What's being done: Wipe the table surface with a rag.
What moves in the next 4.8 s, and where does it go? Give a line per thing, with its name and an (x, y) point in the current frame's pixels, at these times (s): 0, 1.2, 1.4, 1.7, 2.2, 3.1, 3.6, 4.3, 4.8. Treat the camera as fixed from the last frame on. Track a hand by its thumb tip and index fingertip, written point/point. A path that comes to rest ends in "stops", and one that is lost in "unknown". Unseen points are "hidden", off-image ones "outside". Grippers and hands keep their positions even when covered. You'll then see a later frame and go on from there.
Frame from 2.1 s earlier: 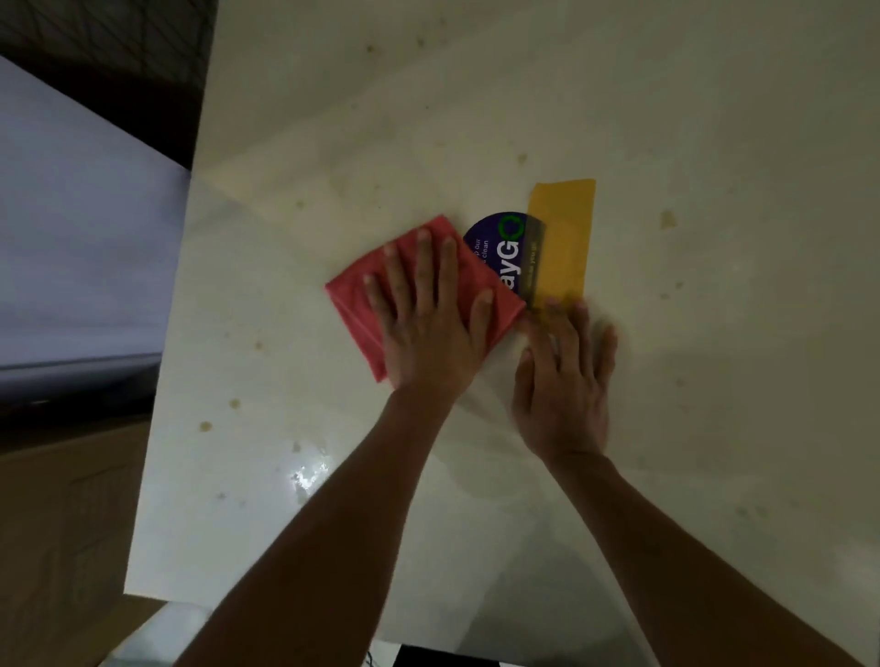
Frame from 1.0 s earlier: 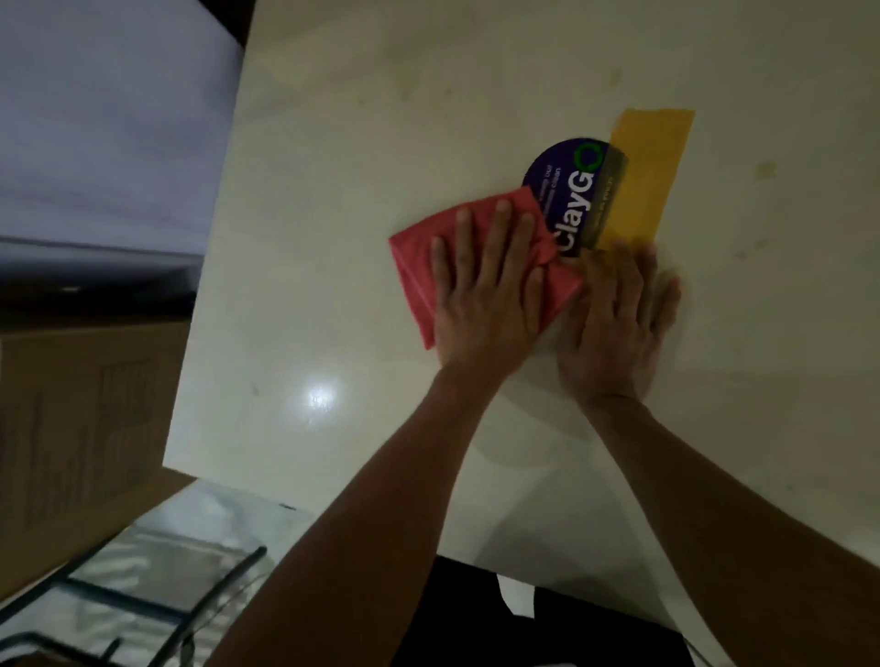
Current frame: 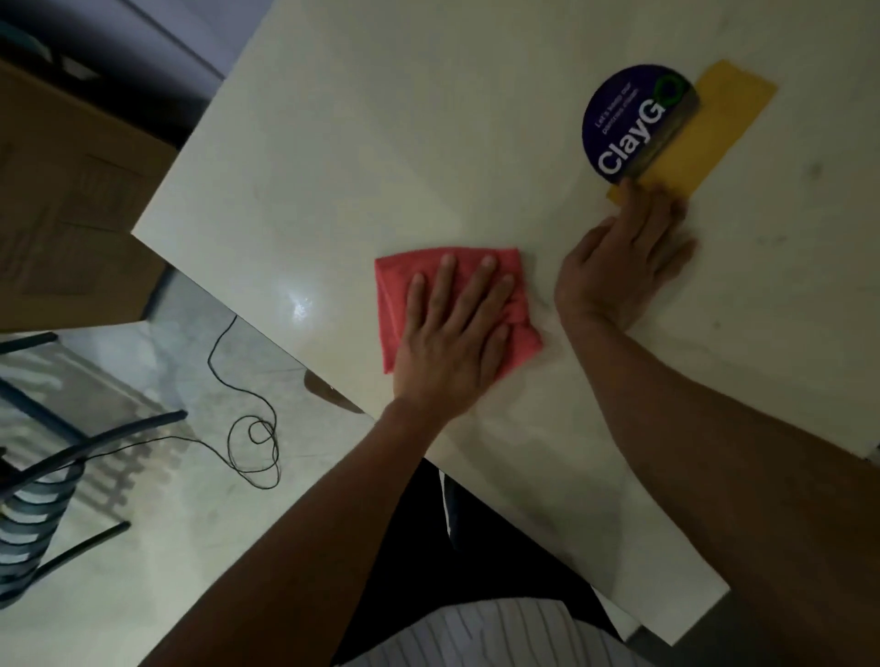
red cloth rag: (454, 312) hidden hidden hidden hidden (352, 65) outside outside outside

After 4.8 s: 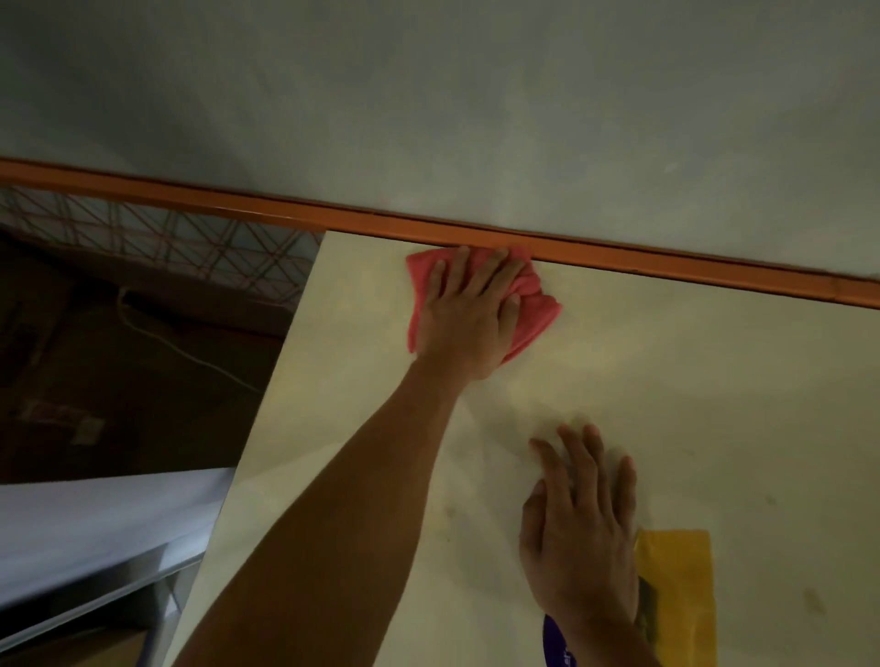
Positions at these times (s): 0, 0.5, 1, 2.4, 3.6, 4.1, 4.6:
red cloth rag: (478, 303) (368, 298) (469, 386) (464, 585) (548, 555) (625, 404) (669, 318)
left hand: (509, 301)/(510, 265) (416, 276)/(387, 243) (364, 405)/(349, 368) (337, 440)/(311, 396) (339, 453)/(318, 408) (543, 410)/(525, 360) (560, 392)/(529, 348)
right hand: (544, 490)/(544, 445) (541, 495)/(540, 445) (544, 493)/(542, 445) (412, 600)/(431, 528) (481, 584)/(501, 514) (562, 430)/(564, 378) (621, 331)/(621, 287)

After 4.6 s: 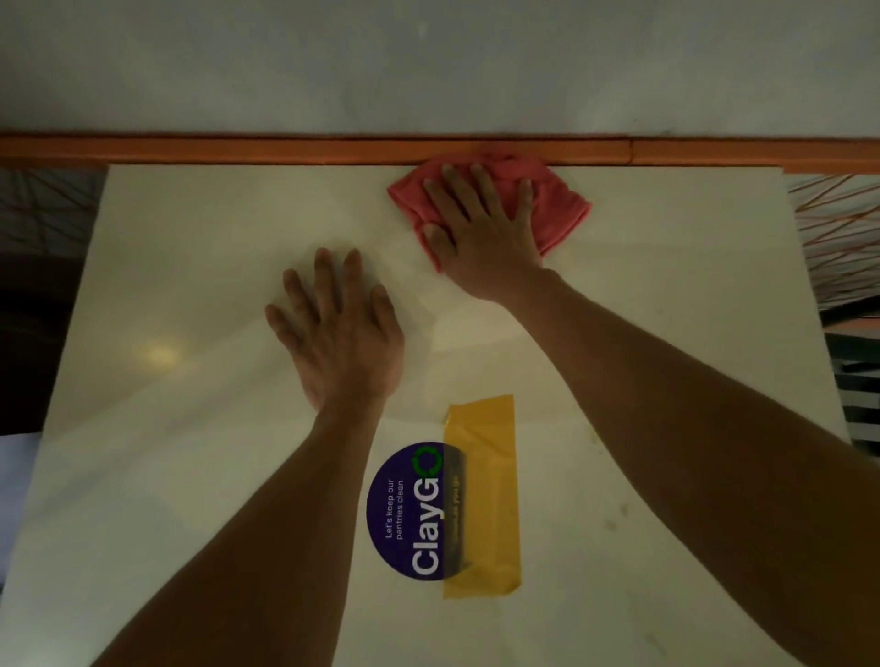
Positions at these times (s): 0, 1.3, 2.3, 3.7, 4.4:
red cloth rag: (490, 206) (519, 324) (611, 401) (701, 250) (690, 302)
left hand: (376, 294)/(344, 256) (383, 297)/(351, 258) (376, 300)/(344, 261) (477, 386)/(462, 337) (474, 376)/(461, 328)
right hand: (433, 224)/(434, 180) (456, 359)/(468, 301) (548, 414)/(569, 360) (641, 251)/(666, 206) (624, 312)/(647, 265)

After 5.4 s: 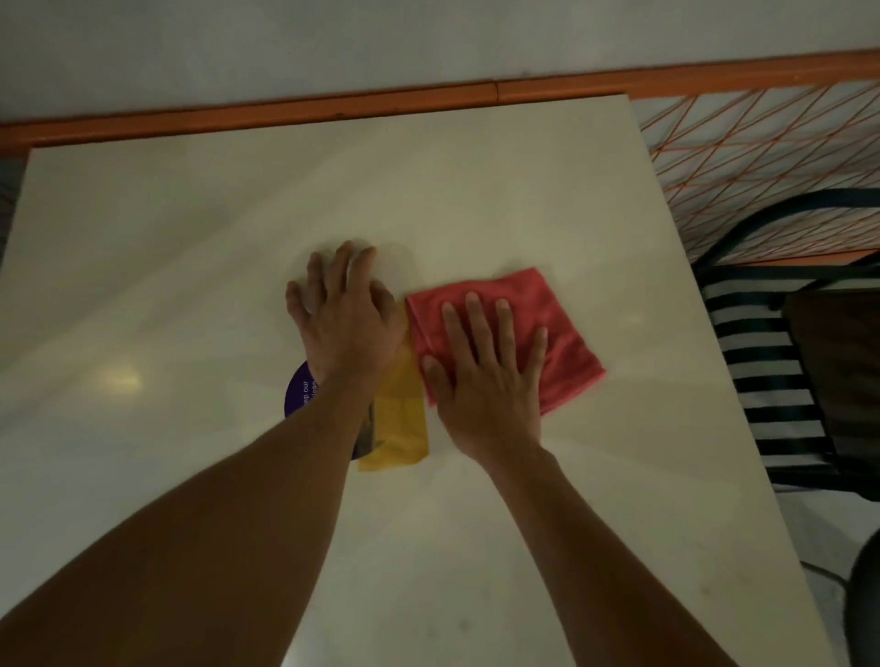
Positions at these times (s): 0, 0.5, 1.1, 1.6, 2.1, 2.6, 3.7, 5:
red cloth rag: (500, 344) (605, 480) (625, 480) (594, 327) (510, 360) (512, 540) (438, 568) outside
left hand: (376, 289)/(364, 253) (403, 361)/(381, 321) (401, 377)/(382, 338) (402, 400)/(388, 353) (401, 397)/(378, 354) (262, 631)/(242, 566) outside/(235, 630) (456, 656)/(443, 586)
right hand: (432, 361)/(453, 310) (520, 478)/(547, 423) (545, 487)/(568, 431) (510, 336)/(543, 290) (432, 396)/(452, 338) (428, 577)/(452, 501) (359, 618)/(381, 532) (634, 661)/(677, 595)

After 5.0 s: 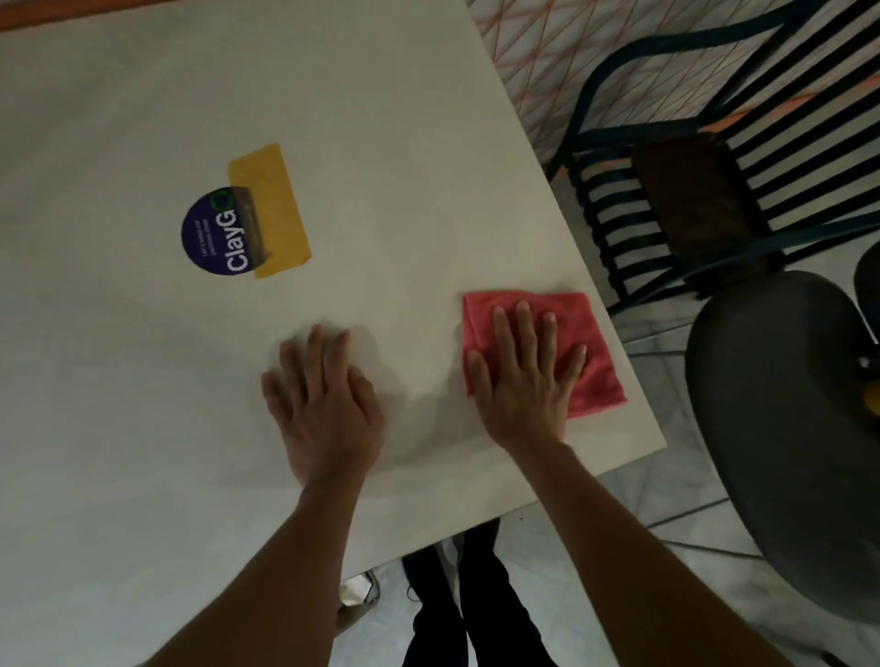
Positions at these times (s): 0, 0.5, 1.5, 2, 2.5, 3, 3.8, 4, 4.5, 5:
red cloth rag: (539, 353) (529, 290) (524, 212) (491, 418) (485, 423) (395, 419) (377, 428) (337, 501) (318, 529) (346, 558)
left hand: (349, 378)/(334, 340) (351, 375)/(334, 333) (350, 375)/(334, 332) (354, 370)/(337, 327) (262, 446)/(245, 409) (189, 510)/(155, 474) (181, 516)/(153, 477) (181, 517)/(153, 478) (231, 512)/(215, 474) (292, 592)/(303, 563)
right hand: (477, 355)/(504, 311) (473, 297)/(496, 259) (474, 217)/(502, 182) (433, 455)/(446, 397) (423, 453)/(438, 392) (332, 437)/(361, 386) (313, 441)/(344, 391) (271, 535)/(293, 473) (345, 494)/(366, 435) (371, 539)/(369, 509)

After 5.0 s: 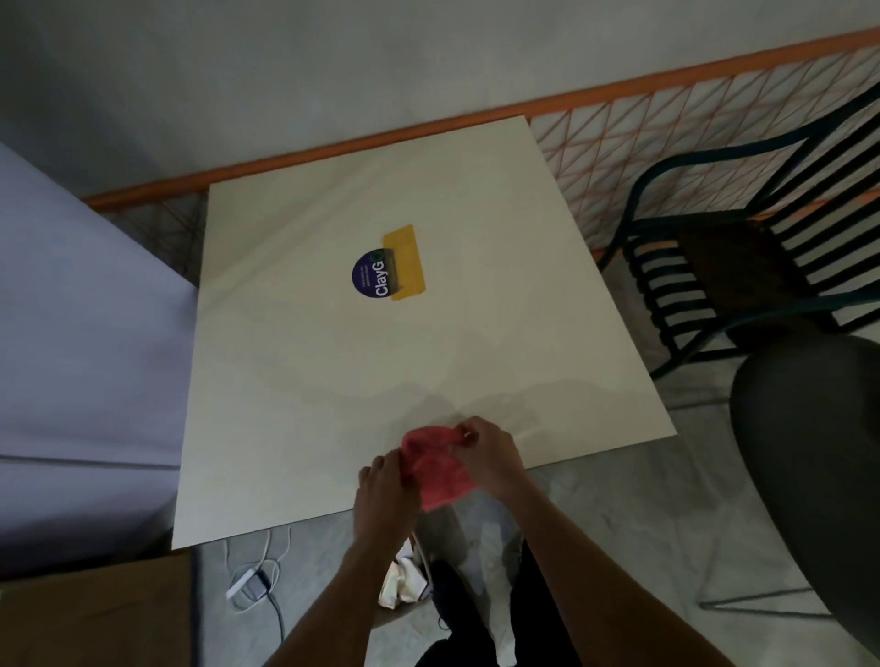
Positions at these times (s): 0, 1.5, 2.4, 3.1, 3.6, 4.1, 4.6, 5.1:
red cloth rag: (437, 465) (674, 353) outside outside (834, 196) (833, 208) (802, 239) (770, 273)
left hand: (401, 483)/(408, 471) (645, 311)/(651, 295) outside outside (831, 164)/(830, 165) (829, 177)/(828, 178) (810, 214)/(805, 217) (778, 251)/(774, 251)
right hand: (456, 447)/(455, 433) (744, 336)/(733, 318) outside outside outside outside/(871, 212) (844, 249)/(835, 255) (800, 282)/(796, 287)

